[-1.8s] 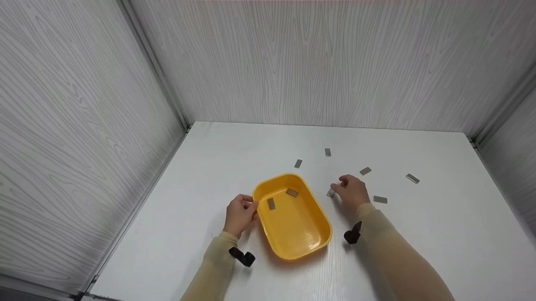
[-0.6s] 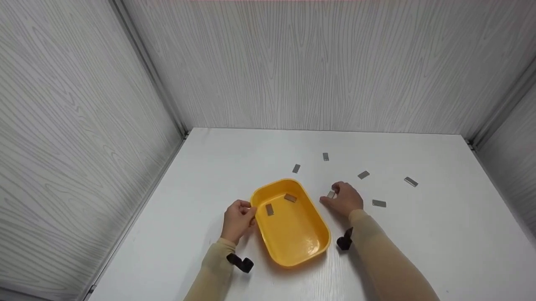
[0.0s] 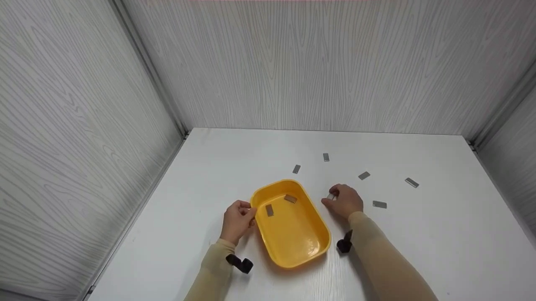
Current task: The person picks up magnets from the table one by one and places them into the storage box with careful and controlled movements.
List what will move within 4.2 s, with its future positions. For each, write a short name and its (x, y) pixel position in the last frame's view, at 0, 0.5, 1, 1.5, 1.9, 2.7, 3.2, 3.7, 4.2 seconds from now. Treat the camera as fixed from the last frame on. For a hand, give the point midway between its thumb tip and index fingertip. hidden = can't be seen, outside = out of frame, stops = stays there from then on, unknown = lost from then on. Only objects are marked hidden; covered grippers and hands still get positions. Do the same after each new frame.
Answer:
small silver rectangular magnet: (331, 196) (332, 200) (337, 213) (348, 226) (357, 231) stops
right hand: (323, 193) (323, 195) (328, 208) (341, 223) (349, 227) (352, 230) (351, 232) (349, 230) (356, 230)

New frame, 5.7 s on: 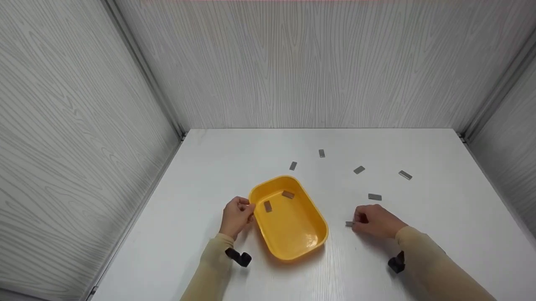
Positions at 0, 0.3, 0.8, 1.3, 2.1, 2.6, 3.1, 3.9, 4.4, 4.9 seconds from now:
small silver rectangular magnet: (351, 224) (353, 221) (356, 221) (356, 220) (357, 207) (345, 199) (321, 197) (284, 200) (273, 204) (272, 210)
right hand: (352, 222) (351, 217) (351, 219) (351, 217) (351, 205) (340, 199) (315, 197) (279, 198) (269, 202) (265, 209)

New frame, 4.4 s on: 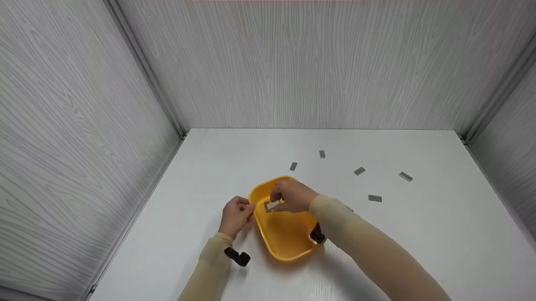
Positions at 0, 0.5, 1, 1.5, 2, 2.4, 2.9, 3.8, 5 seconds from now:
small silver rectangular magnet: (273, 204) (272, 211) (272, 216) stops
right hand: (269, 202) (265, 209) (265, 217) (268, 221) (268, 219) (268, 217) (269, 211) (291, 178) (298, 172)

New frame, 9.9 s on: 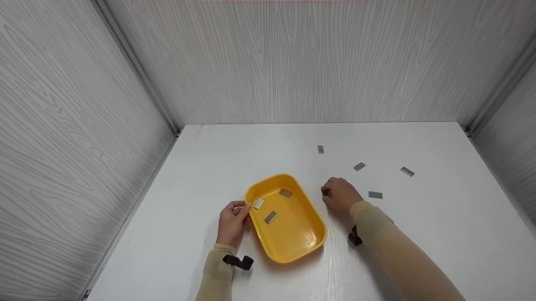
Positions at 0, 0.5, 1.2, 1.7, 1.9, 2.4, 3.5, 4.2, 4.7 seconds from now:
small silver rectangular magnet: (326, 193) (338, 205) (351, 217) (351, 216) (351, 218) (350, 216) (351, 214) (355, 213) (356, 215)
right hand: (318, 190) (330, 202) (345, 215) (346, 212) (348, 212) (345, 213) (350, 213) stops

